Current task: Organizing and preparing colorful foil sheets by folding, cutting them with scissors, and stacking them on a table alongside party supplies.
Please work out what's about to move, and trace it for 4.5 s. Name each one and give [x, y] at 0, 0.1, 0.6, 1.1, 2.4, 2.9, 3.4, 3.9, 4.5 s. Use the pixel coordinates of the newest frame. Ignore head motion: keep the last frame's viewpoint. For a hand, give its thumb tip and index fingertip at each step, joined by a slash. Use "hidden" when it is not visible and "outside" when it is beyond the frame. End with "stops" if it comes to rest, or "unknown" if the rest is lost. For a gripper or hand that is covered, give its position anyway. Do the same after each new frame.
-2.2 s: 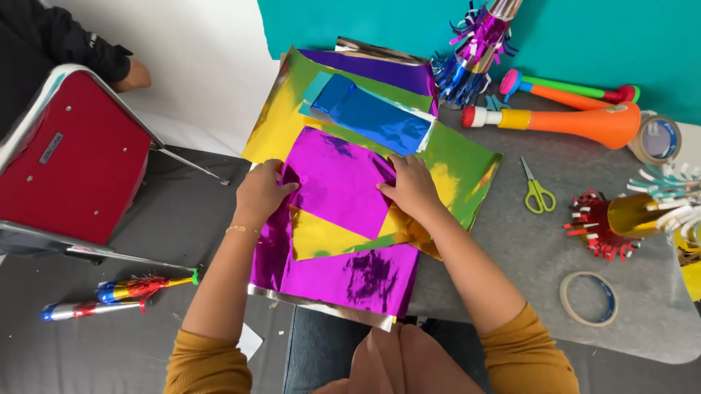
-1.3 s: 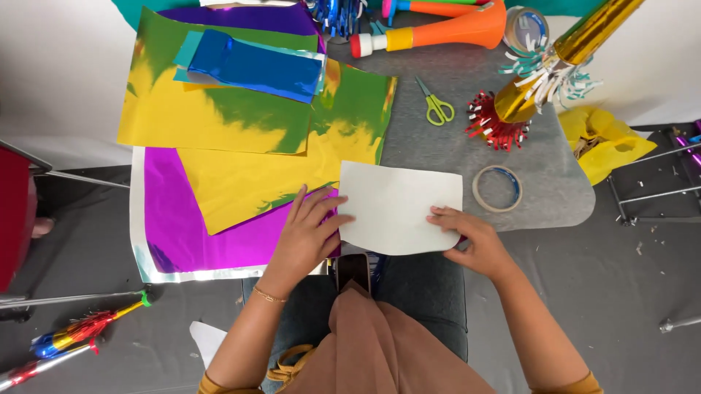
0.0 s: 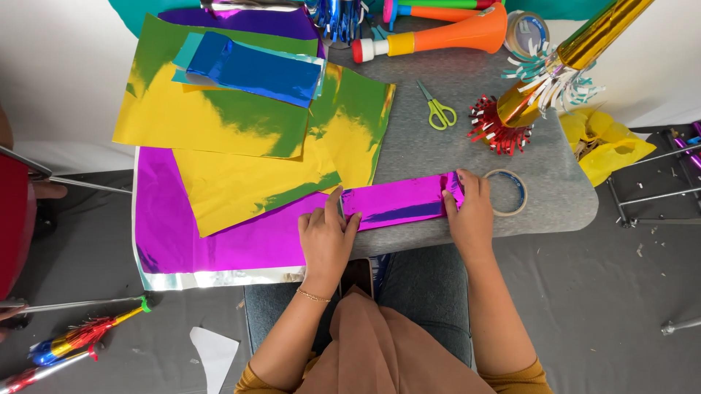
small magenta foil sheet: [401, 201] [402, 201] [400, 204] [401, 203] [409, 206] [411, 167] [374, 145] stops
green-handled scissors: [437, 108] [437, 108] [437, 108] [437, 108] [437, 108] [437, 108] [437, 108] [438, 107] [420, 156]
left hand: [355, 213]/[339, 190] [356, 213]/[339, 190] [355, 217]/[343, 192] [403, 258]/[385, 213] [395, 244]/[376, 201] [406, 223]/[402, 206] [378, 181]/[384, 177] [405, 233]/[387, 196] [414, 240]/[392, 205]
right hand: [447, 192]/[460, 171] [448, 192]/[461, 171] [393, 223]/[394, 194] [412, 225]/[425, 192] [461, 229]/[448, 214] [464, 209]/[464, 188] [424, 196]/[417, 174] [440, 129]/[443, 120] [421, 172]/[428, 156]

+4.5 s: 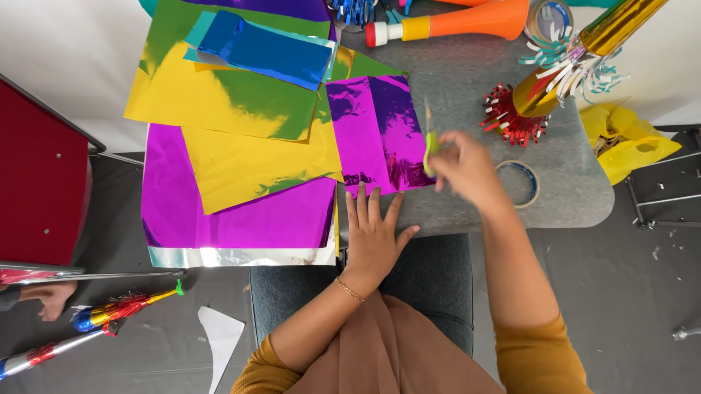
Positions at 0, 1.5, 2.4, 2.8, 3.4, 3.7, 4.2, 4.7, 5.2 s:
small magenta foil sheet: [379, 134] [399, 147] [399, 146] [398, 147] [397, 146] [396, 147] [396, 147] [403, 150] [407, 164]
green-handled scissors: [430, 144] [412, 233] [413, 230] [411, 230] [410, 228] [411, 227] [411, 222] [416, 227] [424, 240]
left hand: [420, 230]/[399, 193] [410, 233]/[419, 201] [412, 230]/[419, 199] [411, 231]/[417, 201] [414, 236]/[417, 203] [414, 234]/[415, 203] [415, 236]/[414, 202] [420, 244]/[416, 209] [404, 248]/[408, 228]
right hand: [430, 160]/[438, 144] [410, 224]/[399, 245] [406, 223]/[402, 245] [402, 224]/[400, 243] [405, 216]/[395, 240] [403, 219]/[395, 238] [404, 207]/[397, 234] [409, 216]/[402, 236] [418, 235]/[409, 247]

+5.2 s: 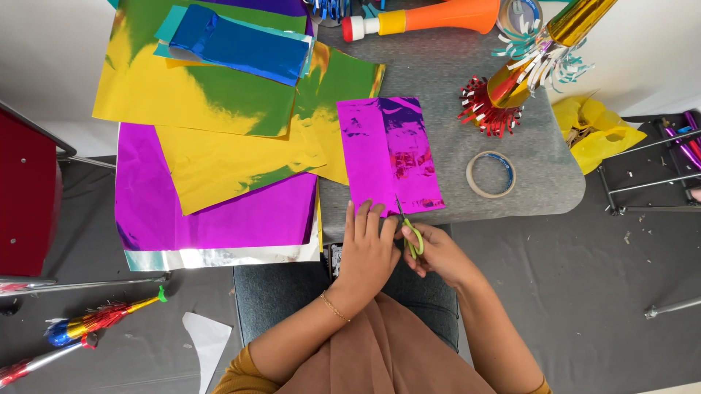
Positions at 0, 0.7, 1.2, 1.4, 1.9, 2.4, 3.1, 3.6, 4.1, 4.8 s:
green-handled scissors: [409, 230] [409, 225] [416, 232] [443, 236] [419, 236] [410, 224] [412, 221] [411, 220] [411, 219] [407, 211]
left hand: [389, 239]/[393, 219] [393, 238]/[395, 197] [393, 241]/[404, 198] [393, 241]/[414, 202] [404, 246]/[415, 213] [405, 251]/[409, 216] [415, 250]/[409, 220] [414, 249]/[411, 217] [412, 257]/[412, 218] [411, 256]/[413, 217]
right hand: [403, 226]/[394, 239] [403, 220]/[397, 235] [415, 222]/[400, 239] [445, 226]/[426, 248] [421, 227]/[406, 249] [406, 218]/[396, 233] [410, 212]/[397, 232] [407, 212]/[396, 230] [403, 212]/[396, 229] [400, 205]/[393, 219]

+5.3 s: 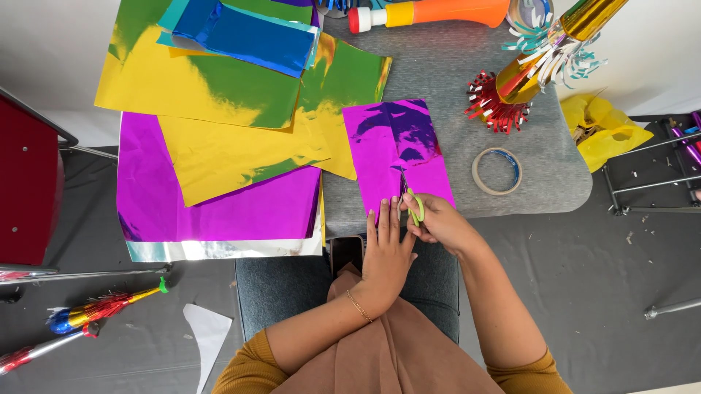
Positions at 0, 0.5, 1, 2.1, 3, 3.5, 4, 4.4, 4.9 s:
green-handled scissors: [412, 199] [411, 193] [409, 182] [402, 163] [400, 152] [398, 144] [396, 136] [392, 130] [424, 112]
right hand: [404, 193]/[399, 209] [402, 187]/[399, 203] [401, 179]/[397, 194] [393, 157]/[392, 172] [393, 147]/[393, 164] [391, 141]/[391, 156] [387, 133]/[389, 148] [385, 126]/[389, 141] [417, 122]/[423, 120]

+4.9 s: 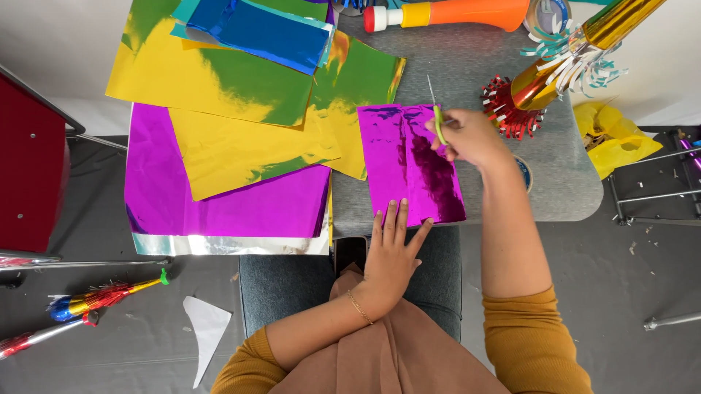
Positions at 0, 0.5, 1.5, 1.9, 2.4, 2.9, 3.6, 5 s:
small magenta foil sheet: [410, 165] [405, 155] [393, 152] [386, 161] [400, 152] [404, 163] [400, 167] [403, 176]
green-handled scissors: [437, 115] [458, 110] stops
left hand: [419, 262]/[431, 218] [407, 245]/[413, 196] [356, 217]/[345, 207] [368, 211]/[348, 178] [369, 201]/[341, 170] [349, 188]/[348, 190] [344, 179]/[344, 173] [398, 176]/[395, 134]
right hand: [428, 124]/[432, 122] [458, 126]/[472, 118] [355, 201]/[375, 168] [411, 127]/[411, 93] [441, 125]/[441, 123] [462, 150]/[460, 152] [464, 159]/[464, 171] [438, 173]/[452, 160]

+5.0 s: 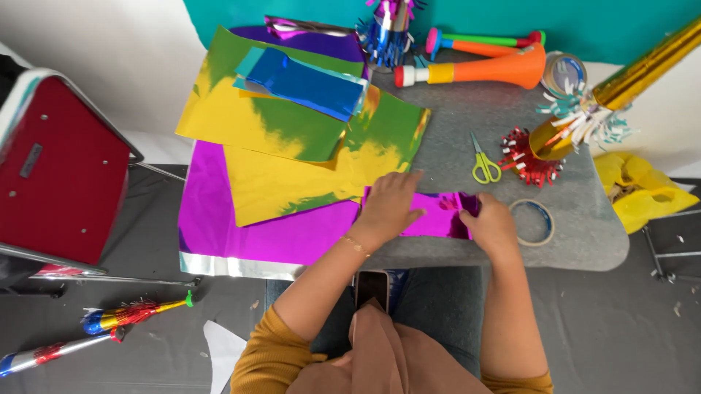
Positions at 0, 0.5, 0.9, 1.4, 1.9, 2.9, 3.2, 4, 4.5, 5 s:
small magenta foil sheet: [426, 214] [448, 198] [390, 142] [322, 118] [302, 82] [303, 64] [301, 80] [305, 71] [303, 64] [305, 72]
stack of blue and teal foil strips: [301, 84] [301, 84] [301, 84] [301, 84] [301, 84] [296, 36] [292, 56] [304, 82] [315, 80] [312, 89]
left hand: [422, 213]/[420, 175] [418, 204]/[398, 202] [344, 155]/[343, 155] [279, 132]/[279, 128] [263, 84]/[261, 83] [262, 82]/[250, 72] [271, 99]/[251, 79] [269, 80]/[231, 44] [304, 89]/[283, 48] [330, 236]/[323, 211]
right hand: [461, 213]/[475, 202] [495, 189]/[495, 190] [449, 155]/[447, 147] [400, 168]/[420, 179] [358, 119]/[360, 98] [366, 84]/[373, 78] [352, 88]/[358, 63] [362, 77]/[379, 56] [370, 100]/[364, 77] [427, 208]/[421, 189]

